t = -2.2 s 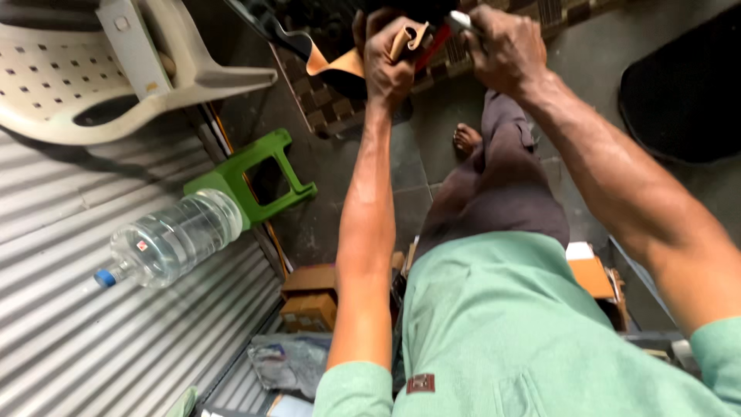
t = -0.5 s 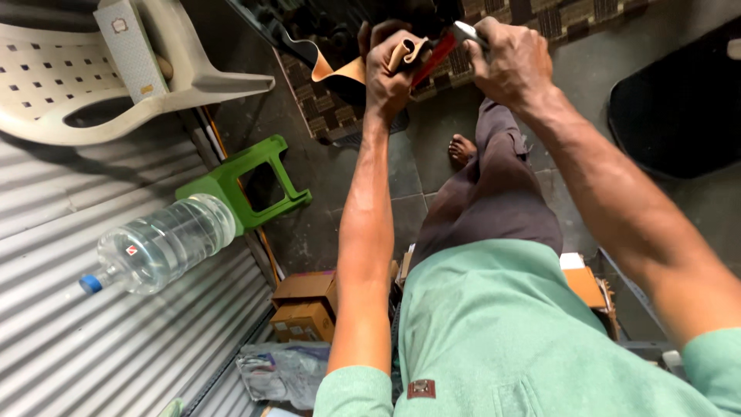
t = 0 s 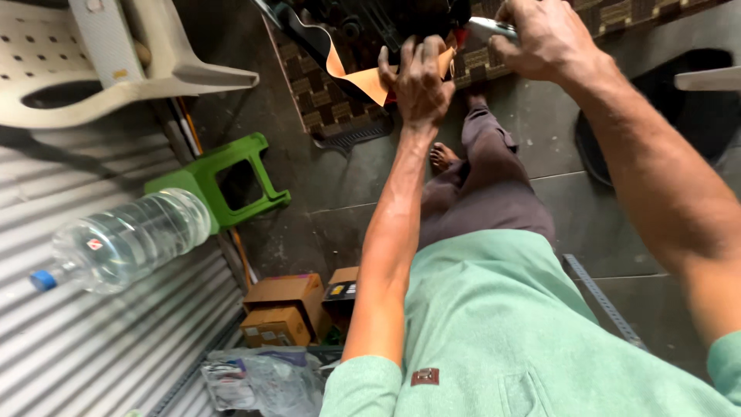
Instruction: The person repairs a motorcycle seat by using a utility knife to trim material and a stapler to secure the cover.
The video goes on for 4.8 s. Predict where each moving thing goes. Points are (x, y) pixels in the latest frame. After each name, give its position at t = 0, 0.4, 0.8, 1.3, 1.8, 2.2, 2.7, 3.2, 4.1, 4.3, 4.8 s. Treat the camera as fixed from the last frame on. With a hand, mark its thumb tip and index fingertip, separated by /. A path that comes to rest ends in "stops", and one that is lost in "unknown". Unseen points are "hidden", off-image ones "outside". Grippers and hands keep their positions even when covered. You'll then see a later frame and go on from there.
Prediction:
black motorcycle seat with red-trimmed cover: (368, 29) (370, 36) (360, 35) (363, 33) (374, 39) (375, 41) (370, 35) (360, 30) outside outside outside
grey utility knife: (494, 27) (488, 46) (464, 41) (463, 43) (463, 45) (457, 49) (455, 47) (456, 50) outside outside outside
left hand: (450, 73)/(440, 47) (451, 78)/(442, 55) (435, 67)/(433, 60) (439, 64)/(432, 55) (428, 68)/(431, 54) (427, 69)/(431, 55) (428, 63)/(428, 52) (429, 58)/(425, 52) outside outside outside
right hand: (497, 43)/(505, 23) (500, 53)/(499, 34) (478, 50)/(465, 31) (473, 53)/(451, 30) (463, 49)/(445, 34) (468, 52)/(449, 39) (469, 56)/(449, 38) (468, 61)/(451, 41) outside outside outside

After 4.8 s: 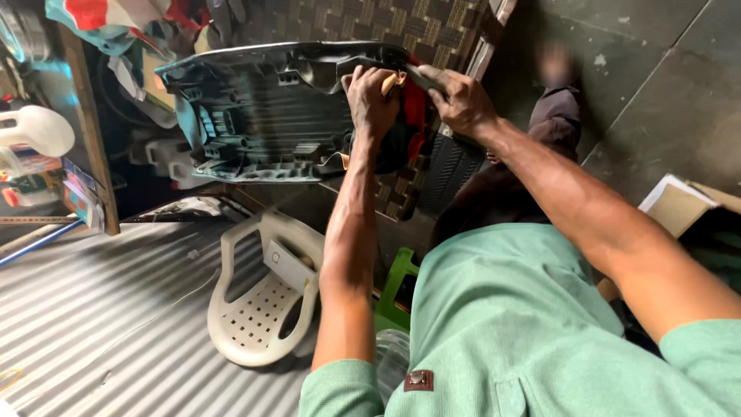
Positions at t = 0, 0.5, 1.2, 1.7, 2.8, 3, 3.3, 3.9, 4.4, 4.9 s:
black motorcycle seat with red-trimmed cover: (284, 114) (284, 110) (269, 96) (282, 103) (273, 95) (270, 99) (276, 99) (275, 98) (272, 103) (269, 99)
grey utility knife: (426, 82) (429, 85) (425, 83) (435, 103) (440, 104) (440, 107) (441, 113) (437, 116) (432, 110) (426, 108)
left hand: (395, 83)/(393, 73) (395, 80)/(391, 69) (388, 77)/(383, 67) (389, 65)/(382, 61) (383, 66)/(379, 58) (387, 69)/(380, 66) (386, 65)/(381, 64) (383, 59)/(377, 56) (381, 61)/(375, 58) (354, 60)/(354, 58)
right hand: (431, 91)/(421, 67) (430, 88)/(423, 62) (432, 100)/(428, 77) (434, 106)/(432, 84) (440, 111)/(437, 86) (443, 119)/(443, 99) (441, 118)/(441, 97) (434, 120)/(437, 97) (432, 113)/(431, 88) (429, 114)/(426, 91)

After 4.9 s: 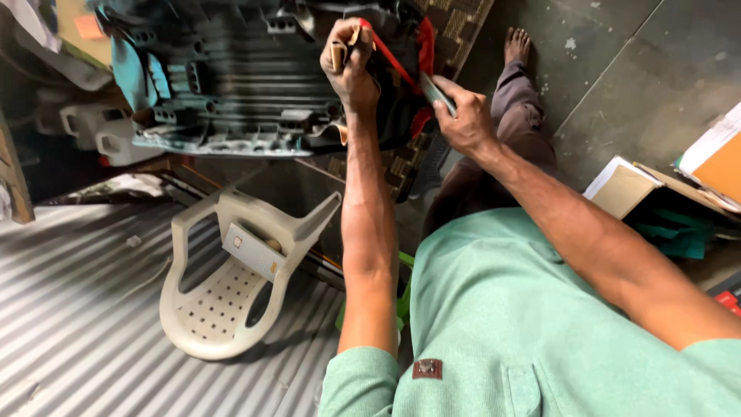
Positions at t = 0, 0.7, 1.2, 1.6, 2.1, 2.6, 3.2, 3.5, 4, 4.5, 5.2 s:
black motorcycle seat with red-trimmed cover: (262, 74) (292, 97) (321, 133) (322, 158) (355, 184) (360, 165) (370, 172) (356, 188) stops
grey utility knife: (437, 95) (433, 83) (481, 142) (471, 136) (436, 39) (402, 91) (524, 41) (509, 50) (500, 88) (460, 115) (465, 101)
left hand: (367, 35)/(367, 32) (448, 129)/(448, 100) (305, 180)/(310, 186) (326, 204)/(328, 193) (389, 209)/(390, 192) (433, 150)/(387, 137) (348, 203)/(325, 177) (476, 98)/(458, 75) (434, 131)/(429, 129) (437, 131)/(432, 129) (453, 122)/(435, 121)
right hand: (440, 102)/(438, 77) (430, 98)/(436, 72) (496, 146)/(467, 123) (463, 137)/(453, 135) (442, 63)/(423, 49) (406, 112)/(391, 81) (516, 59)/(516, 41) (507, 72)/(506, 54) (505, 103)/(493, 90) (471, 120)/(455, 102) (477, 108)/(463, 87)

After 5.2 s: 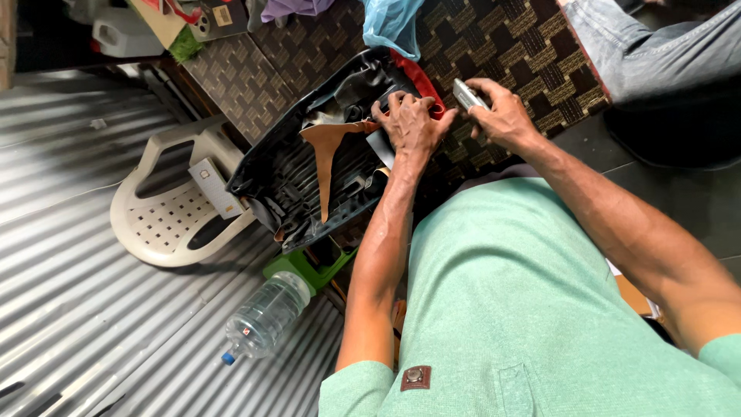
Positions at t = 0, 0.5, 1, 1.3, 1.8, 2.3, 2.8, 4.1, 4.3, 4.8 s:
grey utility knife: (469, 97) (459, 107) (457, 113) (454, 114) (458, 117) (460, 104) (452, 108) (460, 94) (454, 95) (455, 102)
left hand: (449, 113)/(432, 104) (433, 107)/(430, 106) (434, 104)/(430, 104) (435, 107)/(431, 106) (434, 104)/(430, 103) (433, 104)/(430, 104) (433, 104)/(430, 102) (434, 98)/(422, 93) stops
right hand: (477, 110)/(473, 80) (464, 117)/(454, 90) (459, 121)/(449, 95) (458, 123)/(449, 96) (457, 130)/(449, 103) (469, 113)/(456, 90) (459, 118)/(449, 95) (468, 101)/(455, 76) (466, 103)/(451, 80) (459, 109)/(444, 87)

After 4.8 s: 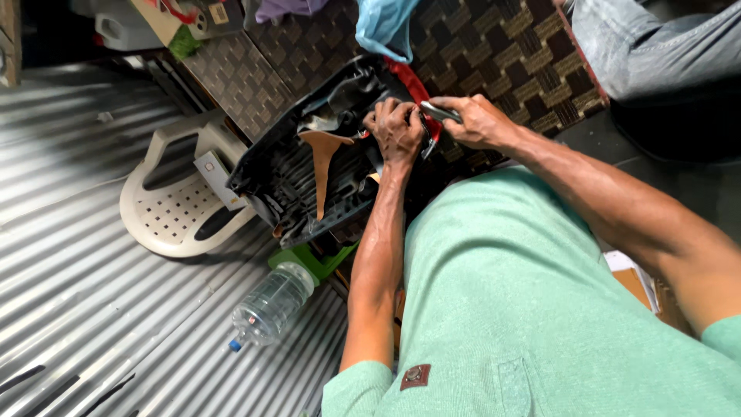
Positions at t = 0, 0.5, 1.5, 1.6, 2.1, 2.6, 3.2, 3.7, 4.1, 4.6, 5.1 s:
black motorcycle seat with red-trimmed cover: (330, 151) (326, 149) (331, 148) (332, 145) (330, 148) (328, 144) (336, 140) (332, 133) (330, 134) (332, 123) (337, 119)
grey utility knife: (440, 112) (442, 113) (477, 90) (470, 97) (441, 118) (445, 127) (480, 117) (483, 101) (466, 113) (469, 103) (476, 98)
left hand: (415, 110)/(414, 109) (414, 114)/(412, 112) (431, 118)/(421, 110) (429, 120)/(423, 116) (418, 119)/(416, 117) (421, 111)/(416, 112) (438, 110)/(438, 97) (446, 104)/(438, 94) (439, 92)/(432, 89) (442, 87)/(440, 85) (460, 78)/(450, 76)
right hand: (444, 120)/(430, 98) (448, 122)/(428, 104) (476, 104)/(477, 83) (470, 110)/(469, 90) (444, 125)/(428, 101) (451, 136)/(434, 113) (481, 125)/(474, 95) (484, 117)/(484, 85) (470, 127)/(467, 94) (471, 116)/(464, 83) (472, 112)/(473, 82)

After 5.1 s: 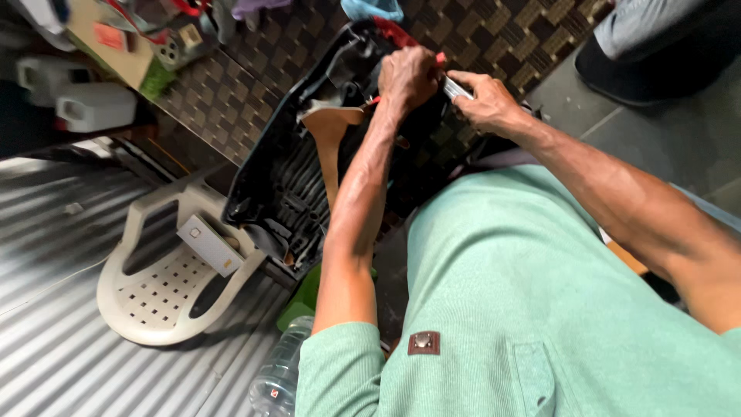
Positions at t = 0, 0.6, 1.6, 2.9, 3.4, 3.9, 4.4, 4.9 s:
black motorcycle seat with red-trimmed cover: (326, 139) (324, 136) (330, 152) (335, 165) (351, 150) (352, 144) (352, 138) (345, 140)
grey utility knife: (457, 90) (458, 95) (453, 94) (469, 115) (498, 110) (496, 100) (493, 98) (489, 107)
left hand: (438, 76)/(428, 76) (441, 61)/(432, 66) (421, 111)/(419, 104) (431, 111)/(429, 99) (457, 87)/(462, 81) (469, 80)/(468, 74) (471, 80)/(469, 73) (472, 66)/(464, 57)
right hand: (458, 104)/(451, 77) (454, 99)/(448, 75) (459, 102)/(444, 84) (476, 119)/(461, 98) (494, 107)/(486, 84) (494, 105)/(486, 83) (489, 106)/(483, 85) (486, 106)/(475, 88)

